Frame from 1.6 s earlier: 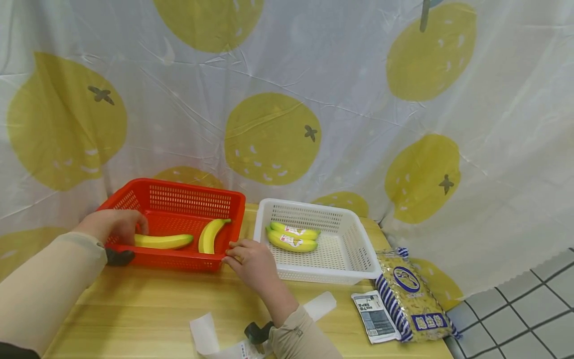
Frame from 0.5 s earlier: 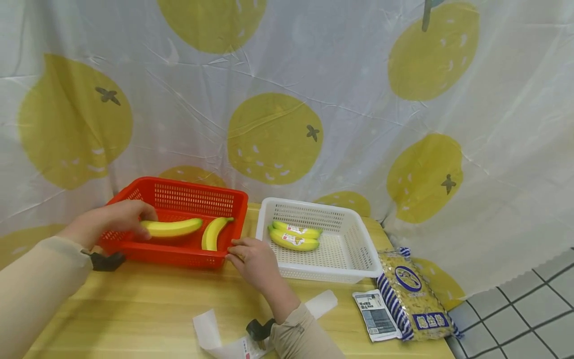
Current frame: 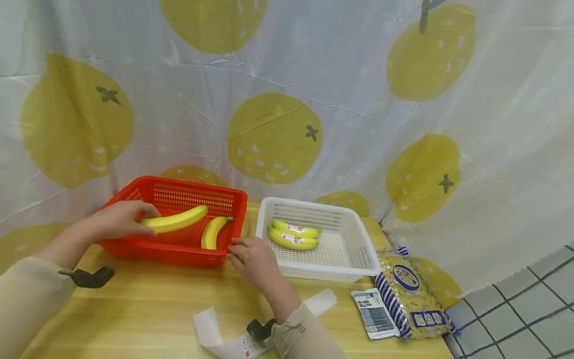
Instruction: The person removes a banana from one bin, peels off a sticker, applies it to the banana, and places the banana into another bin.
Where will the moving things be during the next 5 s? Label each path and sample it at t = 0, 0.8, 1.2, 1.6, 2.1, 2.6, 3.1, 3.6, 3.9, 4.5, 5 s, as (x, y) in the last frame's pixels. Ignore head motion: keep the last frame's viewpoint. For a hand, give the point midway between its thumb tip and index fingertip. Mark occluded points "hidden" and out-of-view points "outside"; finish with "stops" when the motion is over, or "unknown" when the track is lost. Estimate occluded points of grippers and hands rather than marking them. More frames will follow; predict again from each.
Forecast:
yellow banana: (174, 222) (232, 290) (230, 296) (233, 299) (230, 291) stops
white sticker backing strip: (247, 346) (249, 345) (247, 346) (242, 343) (231, 329) (232, 313) (230, 306) (234, 300) (234, 305) stops
white banana label sticker: hidden hidden hidden hidden (227, 331) (232, 314) (230, 306) (233, 298) (231, 298) stops
left hand: (153, 231) (211, 296) (211, 300) (214, 298) (219, 328) (213, 306) (213, 296) (222, 300) (226, 310) stops
right hand: (221, 252) (247, 333) (241, 341) (239, 337) (228, 323) (243, 313) (242, 309) (238, 302) (232, 305) (229, 309) (229, 310)

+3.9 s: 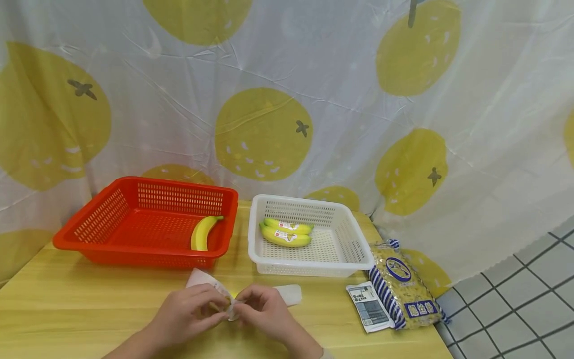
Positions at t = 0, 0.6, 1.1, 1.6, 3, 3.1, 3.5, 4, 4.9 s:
white sticker backing strip: (230, 309) (227, 312) (228, 312) (229, 312) (231, 309) (231, 309) (231, 309) (230, 319) (246, 346)
left hand: (222, 315) (219, 316) (219, 317) (219, 316) (214, 314) (214, 314) (213, 313) (211, 312) (213, 301)
right hand: (227, 309) (224, 313) (225, 314) (225, 315) (229, 308) (229, 308) (228, 309) (227, 323) (241, 289)

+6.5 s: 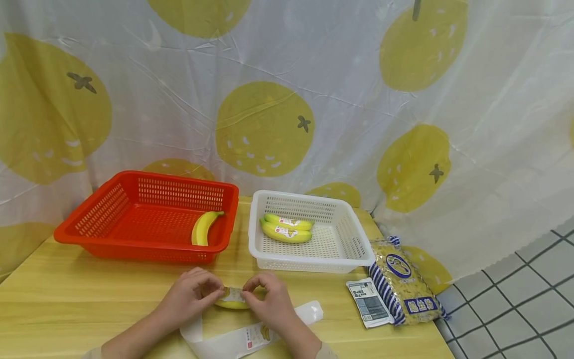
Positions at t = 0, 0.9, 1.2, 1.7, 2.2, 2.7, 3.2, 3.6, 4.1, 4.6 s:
yellow banana: (231, 302) (231, 301) (232, 301) (231, 302) (232, 303) (232, 303) (233, 300) (232, 301) (245, 302) (263, 299)
white banana label sticker: (233, 294) (235, 295) (236, 295) (234, 296) (234, 296) (236, 298) (233, 298) (231, 298) (251, 298) (269, 296)
left hand: (216, 293) (221, 297) (222, 297) (223, 302) (223, 300) (224, 298) (226, 301) (222, 304) (222, 293) (251, 255)
right hand: (237, 294) (235, 292) (235, 296) (231, 304) (232, 303) (229, 301) (232, 299) (231, 299) (254, 298) (273, 299)

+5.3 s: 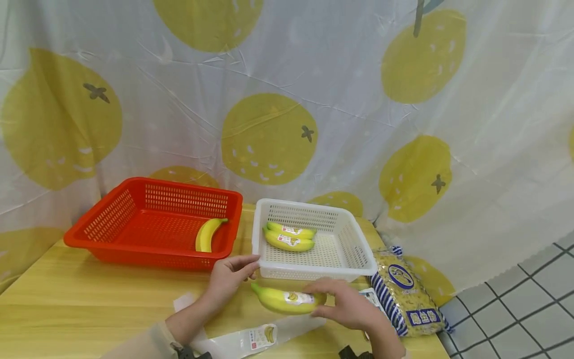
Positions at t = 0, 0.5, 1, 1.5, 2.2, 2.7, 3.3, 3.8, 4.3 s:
yellow banana: (288, 301) (288, 243) (285, 246) (285, 254) (285, 253) (284, 253) (293, 254) stops
white banana label sticker: (299, 298) (296, 240) (287, 242) (289, 251) stops
left hand: (252, 262) (252, 262) (252, 263) (252, 263) (252, 263) (253, 263) (252, 261) (224, 232) (183, 206)
right hand: (299, 302) (296, 246) (288, 249) (295, 258) (295, 258) (292, 257) (279, 254) (266, 254) (248, 245)

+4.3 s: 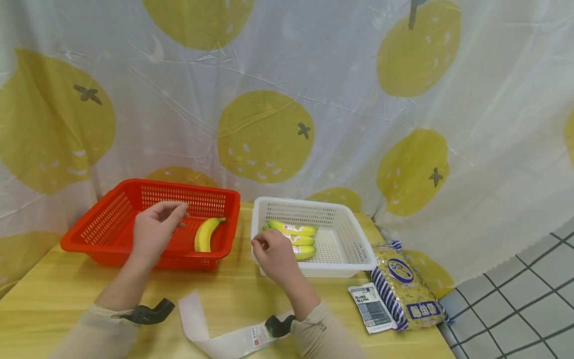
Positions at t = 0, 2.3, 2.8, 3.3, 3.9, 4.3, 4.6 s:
yellow banana: (205, 231) (198, 239) (192, 236) (196, 232) (190, 227) (191, 230) (189, 243)
left hand: (180, 207) (178, 232) (161, 236) (170, 234) (166, 231) (164, 235) (161, 246)
right hand: (246, 244) (216, 254) stops

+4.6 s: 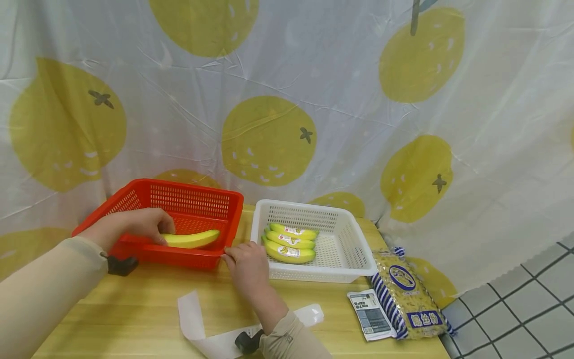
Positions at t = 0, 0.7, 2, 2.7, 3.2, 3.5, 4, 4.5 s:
yellow banana: (188, 241) (195, 221) (229, 300) (229, 308) stops
white sticker backing strip: (233, 342) (233, 342) (246, 349) (236, 352) (228, 326) (230, 311) (228, 303) (232, 290)
left hand: (163, 244) (173, 231) (207, 302) (207, 305) (211, 324) (208, 309) (206, 300) (215, 287)
right hand: (216, 253) (217, 254) (250, 345) (235, 351) (232, 316) (242, 299) (248, 300) (250, 294)

